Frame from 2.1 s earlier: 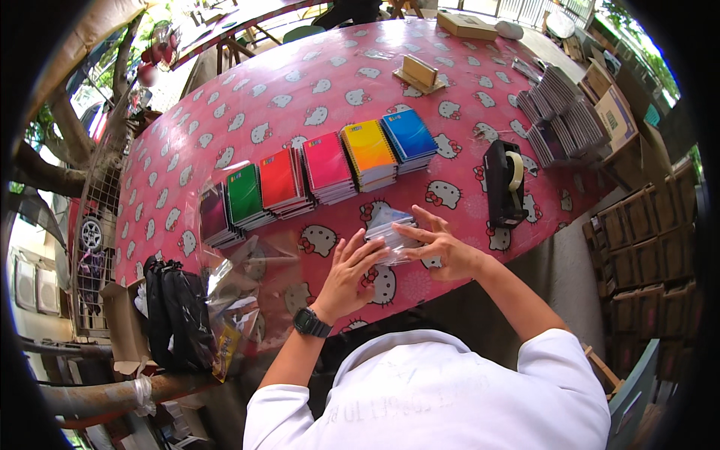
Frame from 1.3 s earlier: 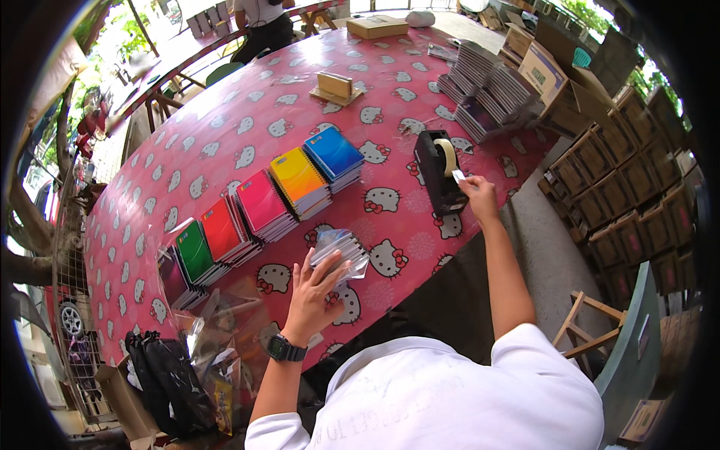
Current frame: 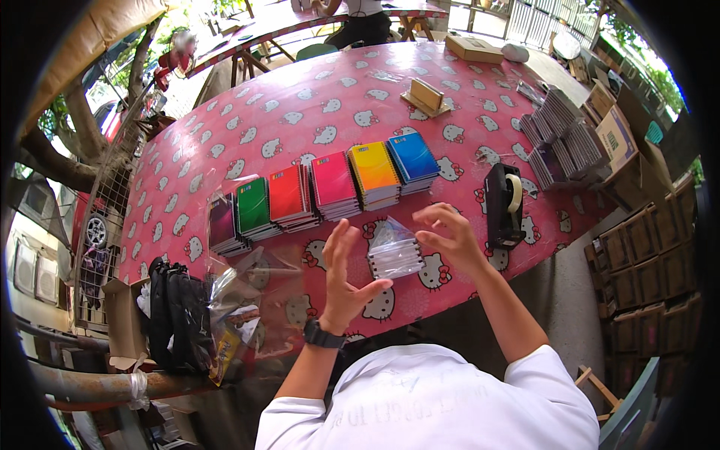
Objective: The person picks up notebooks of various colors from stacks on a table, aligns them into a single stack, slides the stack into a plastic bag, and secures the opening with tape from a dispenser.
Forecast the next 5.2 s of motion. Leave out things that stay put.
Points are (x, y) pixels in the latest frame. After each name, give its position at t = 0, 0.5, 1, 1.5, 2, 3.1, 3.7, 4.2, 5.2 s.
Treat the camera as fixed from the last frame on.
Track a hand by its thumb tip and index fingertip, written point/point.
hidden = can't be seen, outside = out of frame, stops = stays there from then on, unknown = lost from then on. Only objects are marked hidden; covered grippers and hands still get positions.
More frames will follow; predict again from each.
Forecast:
plastic-wrapped notebook bundle: (394, 254) (394, 260) (399, 266) (392, 264) (393, 267) (397, 276) (513, 159) (441, 194) (544, 143)
left hand: (392, 282)/(361, 234) (394, 284)/(390, 245) (393, 259)/(397, 248) (400, 304)/(403, 268) (399, 304)/(404, 269) (379, 292)/(403, 246) (469, 217)/(448, 184) (420, 238)/(409, 227) (323, 258)/(321, 247)
right hand: (412, 241)/(410, 222) (407, 277)/(397, 242) (402, 261)/(409, 249) (456, 236)/(455, 232) (513, 243)/(513, 244) (404, 263)/(412, 256) (522, 184)/(524, 162) (419, 210)/(443, 182) (530, 160)/(537, 141)

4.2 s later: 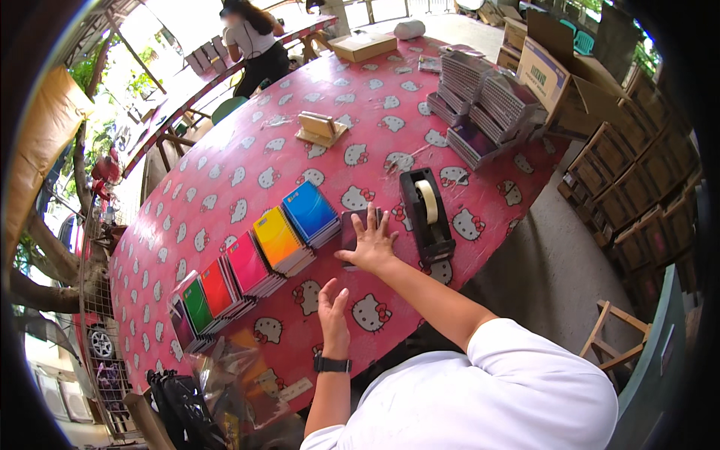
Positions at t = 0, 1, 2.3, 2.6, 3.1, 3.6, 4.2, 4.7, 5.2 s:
plastic-wrapped notebook bundle: (358, 229) (457, 118) (468, 136) stops
clear plastic wrapper: hidden hidden (149, 311) (220, 336) (310, 330) (326, 320) (332, 316) (297, 346) (297, 346)
purple spiral notebook: (181, 324) (181, 324) (181, 324) (181, 324) (181, 324) (181, 324) (181, 324) (181, 324) (187, 309)
left hand: (345, 287)/(335, 277) (264, 337)/(261, 327) (195, 394)/(180, 392) (226, 372)/(205, 360) (296, 331)/(269, 320) (329, 341)/(312, 336) (337, 329)/(313, 312) (319, 329)/(294, 310) (330, 337)/(312, 318)
right hand: (343, 254)/(358, 214) (449, 144)/(449, 120) (191, 289)/(184, 279) (287, 351)/(260, 348) (361, 352)/(323, 345) (379, 314)/(376, 301) (353, 312)/(344, 284) (286, 306)/(276, 287) (194, 340)/(184, 333)

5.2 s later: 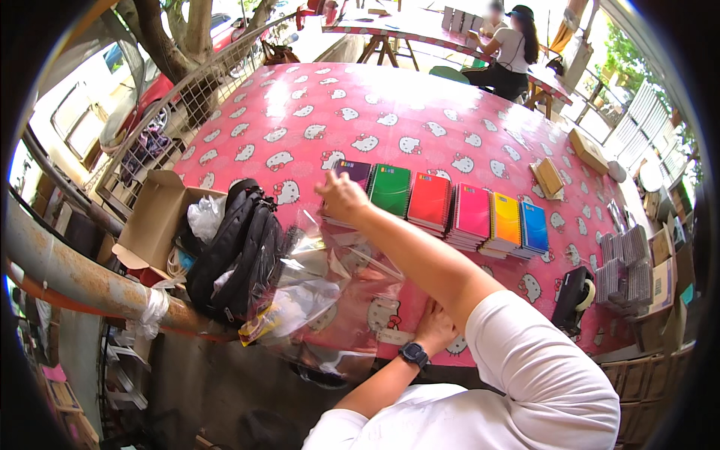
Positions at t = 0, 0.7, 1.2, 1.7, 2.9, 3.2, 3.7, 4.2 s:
purple spiral notebook: (350, 177) (458, 314) (459, 312) (447, 330) (442, 331) (434, 327) (437, 321) hidden
green spiral notebook: (389, 189) (392, 186) (396, 187) (467, 303) (448, 285) (442, 283) (448, 273) (441, 279)
red spiral notebook: (429, 199) (429, 199) (429, 199) (429, 199) (478, 303) (474, 303) (466, 287) (460, 285)
pink spiral notebook: (472, 211) (472, 211) (472, 211) (472, 211) (472, 211) (469, 204) (485, 312) (467, 309)
yellow spiral notebook: (505, 219) (505, 219) (505, 219) (505, 219) (505, 219) (505, 219) (505, 219) (521, 237)
left hand: (465, 322)/(465, 296) (456, 303)/(450, 288) (450, 300)/(444, 284) (457, 294)/(448, 286) (453, 296)/(440, 284) (451, 300)/(439, 286) (452, 290)/(434, 284) (457, 303)/(428, 284)
right hand: (327, 206)/(321, 191) (371, 213)/(362, 195) (377, 183)/(374, 173) (460, 270)/(451, 266) (468, 266)/(460, 257) (453, 230)/(441, 217) (490, 288)/(483, 280) (531, 245)/(536, 231)

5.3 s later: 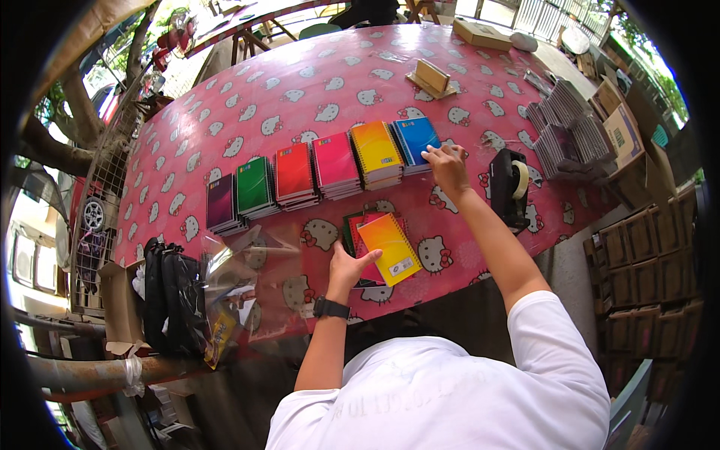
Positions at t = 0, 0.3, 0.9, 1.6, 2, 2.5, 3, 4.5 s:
clear plastic wrapper: (378, 250) (378, 250) (378, 250) (378, 250) (378, 250) (378, 250) (384, 247) (387, 228)
green spiral notebook: (348, 231) (350, 231) (362, 224) hidden hidden hidden hidden hidden
red spiral notebook: (356, 228) (357, 229) (372, 232) hidden hidden hidden hidden hidden
pink spiral notebook: (368, 242) (370, 248) (381, 231) hidden hidden hidden hidden hidden
blue spiral notebook: (419, 141) (452, 142) (366, 262) (374, 279) (374, 281) (372, 242) stops
left hand: (378, 251)/(337, 237) (376, 247)/(339, 238) (376, 273)/(352, 229) (377, 289)/(353, 246) (372, 289)/(353, 247) (369, 235)/(361, 237) (365, 247)/(350, 241) (386, 248)/(349, 231)
right hand: (428, 158)/(424, 154) (454, 160)/(459, 155) (388, 267)/(395, 209) (380, 289)/(376, 242) (380, 285)/(374, 239) (424, 229)/(436, 213) (433, 247)/(444, 233) (383, 184)/(379, 166)

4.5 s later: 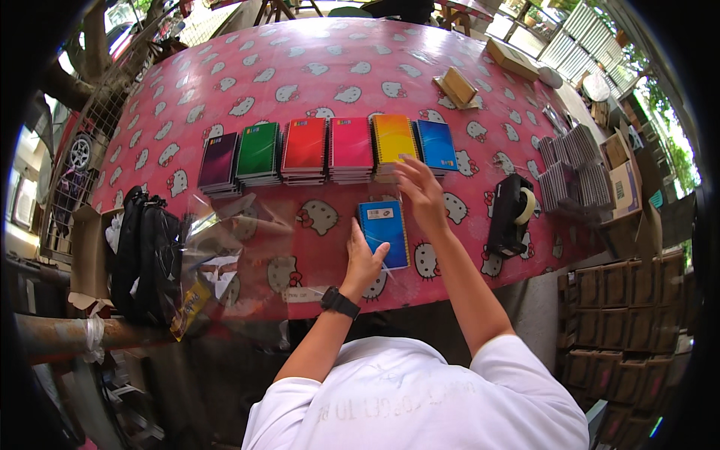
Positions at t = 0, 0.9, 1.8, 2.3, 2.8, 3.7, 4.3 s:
clear plastic wrapper: (396, 225) (388, 231) (369, 237) (386, 234) stops
left hand: (388, 245)/(352, 218) (381, 239)/(356, 224) (322, 234)/(309, 225) (383, 260)/(387, 253) (369, 208)/(363, 177) (375, 246)/(376, 210) (387, 252)/(389, 211)
right hand: (403, 179)/(402, 160) (384, 251)/(406, 226) (384, 237)/(379, 213) (373, 218)/(382, 225) (379, 224)/(386, 226) (380, 272)/(386, 214) (397, 309)/(428, 259)

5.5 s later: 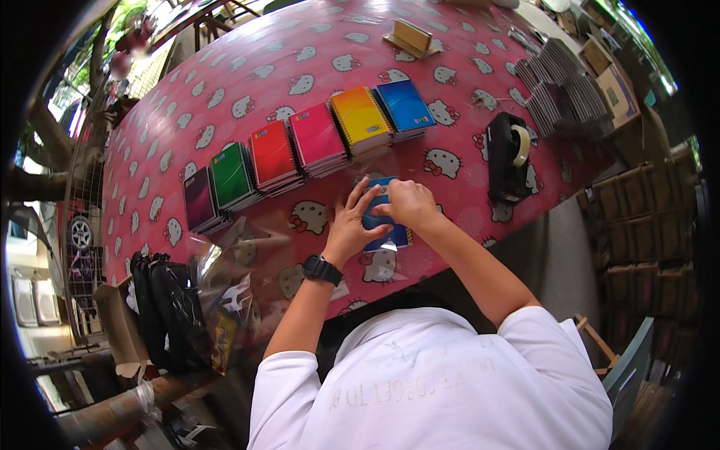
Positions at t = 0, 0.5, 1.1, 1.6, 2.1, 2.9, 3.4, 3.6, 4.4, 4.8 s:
clear plastic wrapper: (382, 223) (390, 218) (384, 204) (378, 206) (384, 203) (383, 205) (388, 204) (378, 202) (385, 216) (381, 219)
blue spiral notebook: (385, 216) (383, 201) (379, 187) (372, 189) hidden hidden hidden hidden hidden hidden
left hand: (388, 230)/(378, 187) (362, 248)/(356, 204) (383, 242)/(384, 218) (351, 257)/(369, 222) (364, 251)/(394, 219) (367, 258)/(395, 219) (379, 253)/(385, 203) (391, 238)/(350, 190) (383, 223)/(377, 200) (389, 256)/(365, 187)
right hand: (376, 212)/(393, 193) (426, 230)/(414, 195) (430, 231)/(418, 207) (426, 243)/(388, 234) (400, 182)/(400, 171) (454, 190)/(450, 198) (435, 206)/(439, 184) (399, 210)/(395, 194) (385, 238)/(392, 205) (384, 243)/(394, 208)

